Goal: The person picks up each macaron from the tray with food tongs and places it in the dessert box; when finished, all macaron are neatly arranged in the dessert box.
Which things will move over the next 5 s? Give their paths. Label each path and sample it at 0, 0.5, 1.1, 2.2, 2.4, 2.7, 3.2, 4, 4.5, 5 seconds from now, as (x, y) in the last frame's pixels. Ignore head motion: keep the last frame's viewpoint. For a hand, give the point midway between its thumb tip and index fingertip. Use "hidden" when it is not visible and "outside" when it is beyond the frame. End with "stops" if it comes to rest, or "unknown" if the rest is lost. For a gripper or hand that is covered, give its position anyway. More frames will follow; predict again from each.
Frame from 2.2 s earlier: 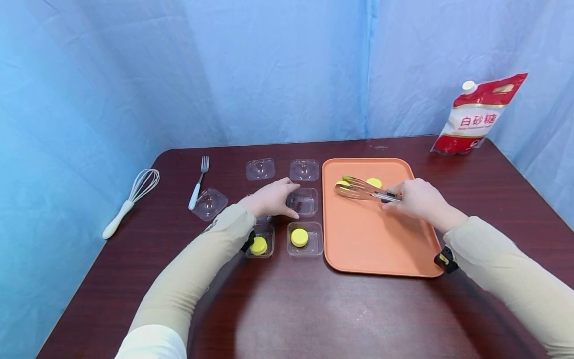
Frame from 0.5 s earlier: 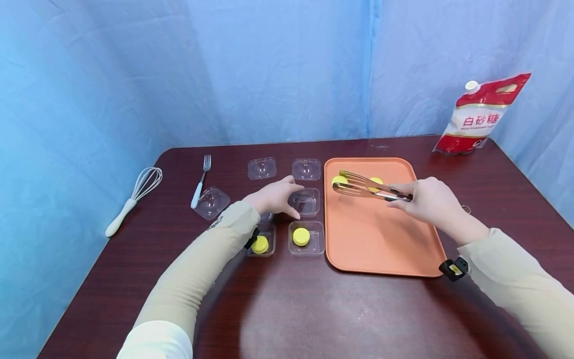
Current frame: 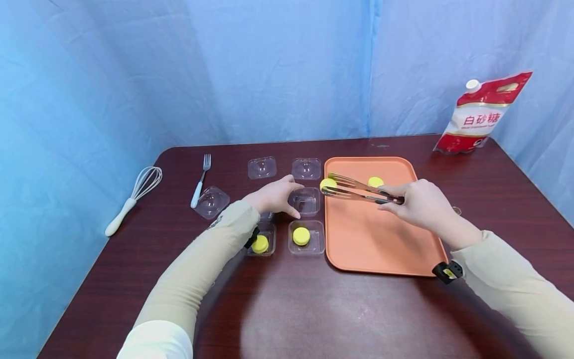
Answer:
metal food tongs: (387, 197) (374, 199) (362, 203) (357, 202) (357, 202) (356, 202) (359, 201) (375, 198) (397, 195) (420, 193)
yellow macaron: (328, 185) (315, 190) (307, 198) (304, 199) (303, 199) stops
right hand: (382, 198) (369, 203) (357, 206) (352, 205) (352, 205) (352, 204) (352, 204) (369, 199) (391, 196) (413, 193)

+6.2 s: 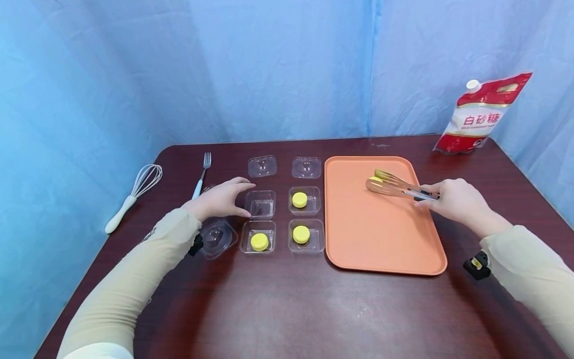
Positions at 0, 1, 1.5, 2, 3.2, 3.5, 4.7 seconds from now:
metal food tongs: (422, 195) (421, 195) (420, 194) (407, 187) (333, 194) (322, 199) (307, 199)
yellow macaron: (376, 182) (373, 182) (370, 181) (350, 174) (280, 191) (271, 199) (260, 203)
right hand: (421, 197) (418, 198) (415, 195) (403, 190) (331, 196) (321, 199) (305, 200)

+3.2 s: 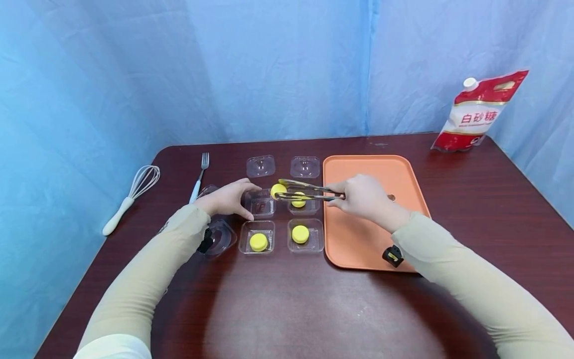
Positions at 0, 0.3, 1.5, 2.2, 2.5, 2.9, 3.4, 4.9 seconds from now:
metal food tongs: (332, 193) (320, 199) (306, 198) (306, 197) (317, 193) (342, 183) (423, 180) (472, 204)
yellow macaron: (279, 190) (270, 199) (259, 203) (265, 206) stops
right hand: (330, 196) (320, 199) (304, 200) (305, 199) (314, 196) (342, 187) (420, 180) (476, 205)

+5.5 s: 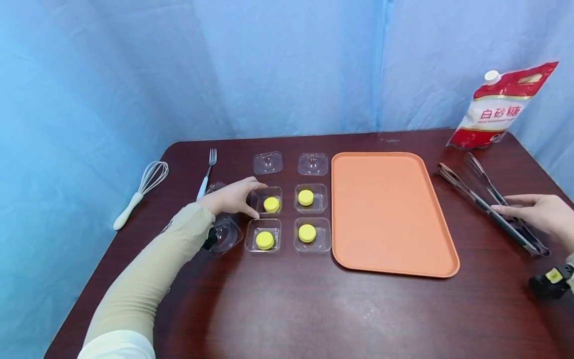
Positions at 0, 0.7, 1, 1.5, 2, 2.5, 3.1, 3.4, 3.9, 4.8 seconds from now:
clear plastic box lid: (223, 235) (223, 235) (223, 235) (223, 235) (223, 235) (222, 237) (218, 237) (215, 235) (207, 230) (257, 196)
left hand: (269, 201) (267, 194) (258, 194) (237, 210) (228, 233) (232, 247) (231, 249) (224, 241) (207, 225) (248, 195)
right hand: (505, 201) (497, 194) (480, 192) (439, 197) (398, 210) (366, 219) (351, 223) (342, 224) (328, 224) (318, 211)

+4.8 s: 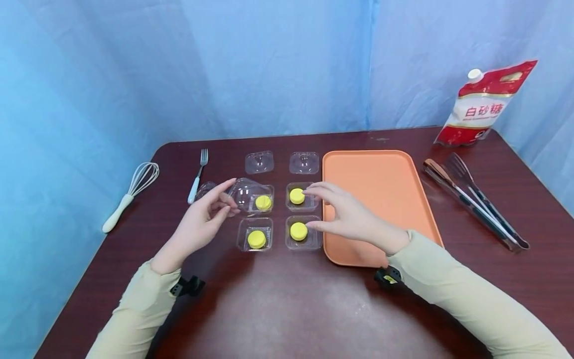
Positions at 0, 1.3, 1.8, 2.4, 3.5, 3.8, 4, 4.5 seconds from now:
clear plastic box lid: (248, 194) (303, 185) (302, 202) (302, 225) (302, 231) stops
left hand: (239, 194) (293, 182) (295, 202) (300, 223) (300, 231) stops
right hand: (309, 208) (313, 189) (312, 204) (310, 224) (308, 232) stops

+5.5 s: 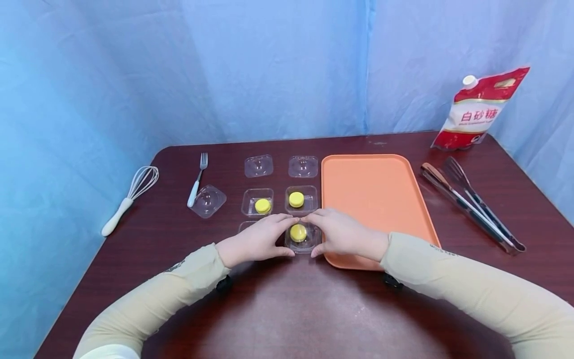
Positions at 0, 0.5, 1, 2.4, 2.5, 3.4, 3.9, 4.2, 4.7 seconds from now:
left hand: (302, 235) (301, 233) (288, 222) (226, 196) (224, 198) (222, 205) (222, 205) (222, 205) (215, 202)

